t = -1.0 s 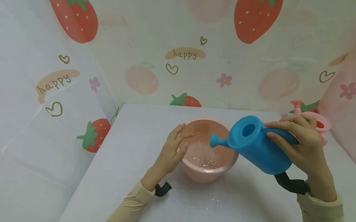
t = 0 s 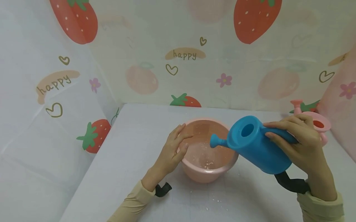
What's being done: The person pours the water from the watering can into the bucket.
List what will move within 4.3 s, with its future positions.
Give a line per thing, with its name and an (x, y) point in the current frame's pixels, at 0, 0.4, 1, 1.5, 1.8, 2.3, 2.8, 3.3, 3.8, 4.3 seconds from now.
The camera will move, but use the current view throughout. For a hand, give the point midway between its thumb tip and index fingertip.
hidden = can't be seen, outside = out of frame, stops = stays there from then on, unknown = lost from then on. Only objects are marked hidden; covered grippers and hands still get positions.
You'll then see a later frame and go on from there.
right hand: (261, 131) (260, 131) (261, 131) (260, 130) (259, 130) (259, 129) (257, 129) stops

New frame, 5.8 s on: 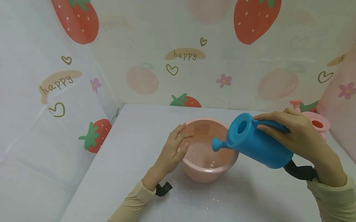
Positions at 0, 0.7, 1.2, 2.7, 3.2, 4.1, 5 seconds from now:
blue watering can: (260, 141) (259, 141) (260, 141) (267, 143) stops
right hand: (252, 125) (250, 125) (250, 125) (267, 125) (268, 126) (276, 128) (280, 127)

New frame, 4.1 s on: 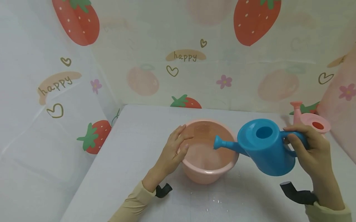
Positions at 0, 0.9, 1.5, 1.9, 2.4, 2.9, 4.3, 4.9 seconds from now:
blue watering can: (267, 147) (266, 145) (270, 140) (273, 137) (274, 133) stops
right hand: (277, 129) (281, 128) (289, 124) (292, 122) (290, 121) (284, 121) (286, 128) (285, 130)

